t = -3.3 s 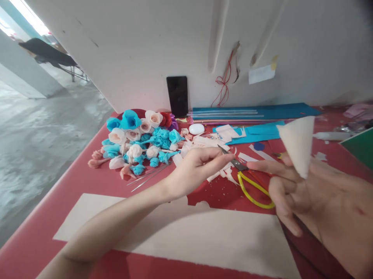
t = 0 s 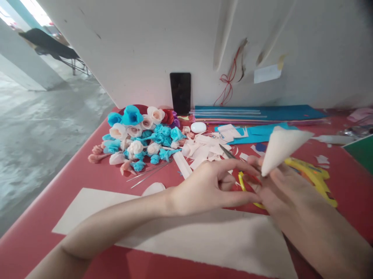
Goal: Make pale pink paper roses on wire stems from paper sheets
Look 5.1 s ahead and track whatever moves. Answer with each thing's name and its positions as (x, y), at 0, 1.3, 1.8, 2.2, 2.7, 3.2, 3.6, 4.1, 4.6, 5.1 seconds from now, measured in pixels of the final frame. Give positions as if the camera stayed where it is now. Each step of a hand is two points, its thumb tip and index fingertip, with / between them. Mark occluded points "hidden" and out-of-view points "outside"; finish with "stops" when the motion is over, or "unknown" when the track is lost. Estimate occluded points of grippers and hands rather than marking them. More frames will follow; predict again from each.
pale pink paper rose on a wire stem: (281, 147) (305, 137) (331, 138) (353, 140) (255, 161) (292, 146) (235, 185) (273, 152) (270, 161) (252, 168)
left hand: (266, 197)/(259, 182) (252, 183)/(254, 193) (223, 148)/(226, 162) (203, 128)/(235, 133) (198, 129)/(234, 131) (228, 161)/(231, 173) (218, 168)/(228, 150) (218, 162)/(212, 178) (229, 153)/(246, 146) (258, 183)/(257, 183)
right hand: (271, 168)/(254, 175) (284, 160)/(275, 172) unknown

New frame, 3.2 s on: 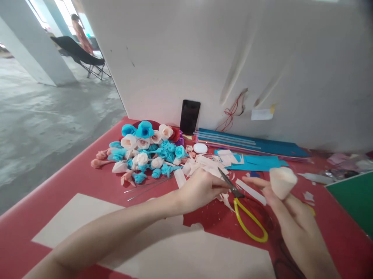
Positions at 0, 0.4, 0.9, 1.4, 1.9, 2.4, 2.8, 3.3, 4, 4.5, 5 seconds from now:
pale pink paper rose on a wire stem: (282, 182) (236, 210) (267, 185) (265, 192) (251, 196) (244, 186) (247, 187) (247, 187) (248, 196) (245, 198) (246, 199)
left hand: (229, 186)/(230, 198) (218, 191)/(228, 175) (219, 186)/(213, 200) (231, 180)/(245, 175) (256, 211)/(255, 211) (256, 203)/(266, 195) (259, 206)/(266, 208) (258, 207)/(258, 208) (262, 219)/(261, 215) (260, 218)/(264, 215) (260, 221)/(267, 214)
right hand: (264, 188)/(249, 182) (229, 224)/(219, 253) (255, 192)/(254, 217) (244, 201)/(240, 227) (234, 216)/(247, 247) (251, 211)/(249, 225) (266, 209)/(253, 224) (267, 214)/(262, 216) (270, 217)/(266, 226) (271, 210)/(264, 214) (275, 218)/(271, 225)

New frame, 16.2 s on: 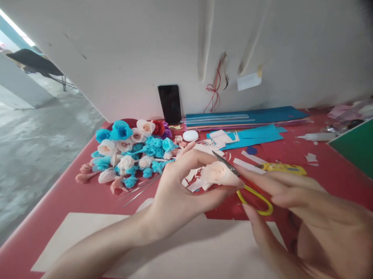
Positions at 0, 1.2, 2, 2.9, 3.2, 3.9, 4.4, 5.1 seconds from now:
pale pink paper rose on a wire stem: (220, 174) (210, 157) (205, 152) (201, 147) (185, 133) (204, 149) (225, 177) (237, 181)
left hand: (226, 184)/(224, 176) (216, 165)/(208, 156) (213, 160)/(207, 155) (209, 156)/(202, 148) (195, 142)/(186, 134) (208, 159)/(204, 145) (221, 188)/(232, 170) (237, 199)/(249, 188)
right hand: (256, 205)/(259, 181) (282, 176)/(280, 191) (250, 160)/(250, 164) (237, 173)/(233, 175) (241, 167)/(237, 172) (244, 156)/(239, 150) (237, 200)/(226, 185) (238, 189)/(237, 199)

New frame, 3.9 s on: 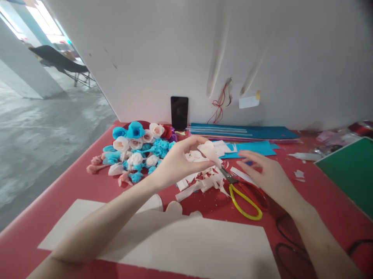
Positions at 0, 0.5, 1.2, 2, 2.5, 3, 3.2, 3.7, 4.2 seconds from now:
pale pink paper rose on a wire stem: (209, 152) (223, 176) (233, 178) (235, 174) (229, 174) (233, 169) (235, 167) (243, 162) (237, 165)
left hand: (212, 160)/(209, 149) (220, 183)/(230, 169) (232, 190)/(241, 182) (231, 191)/(228, 170) (194, 171)/(206, 166) (177, 213)/(179, 214) (179, 212)/(176, 216) (180, 209)/(177, 217) (198, 192)/(200, 192)
right hand: (240, 163)/(236, 158) (231, 195)/(224, 184) (233, 184)/(232, 193) (228, 185)/(225, 195) (233, 186)/(230, 189) unknown

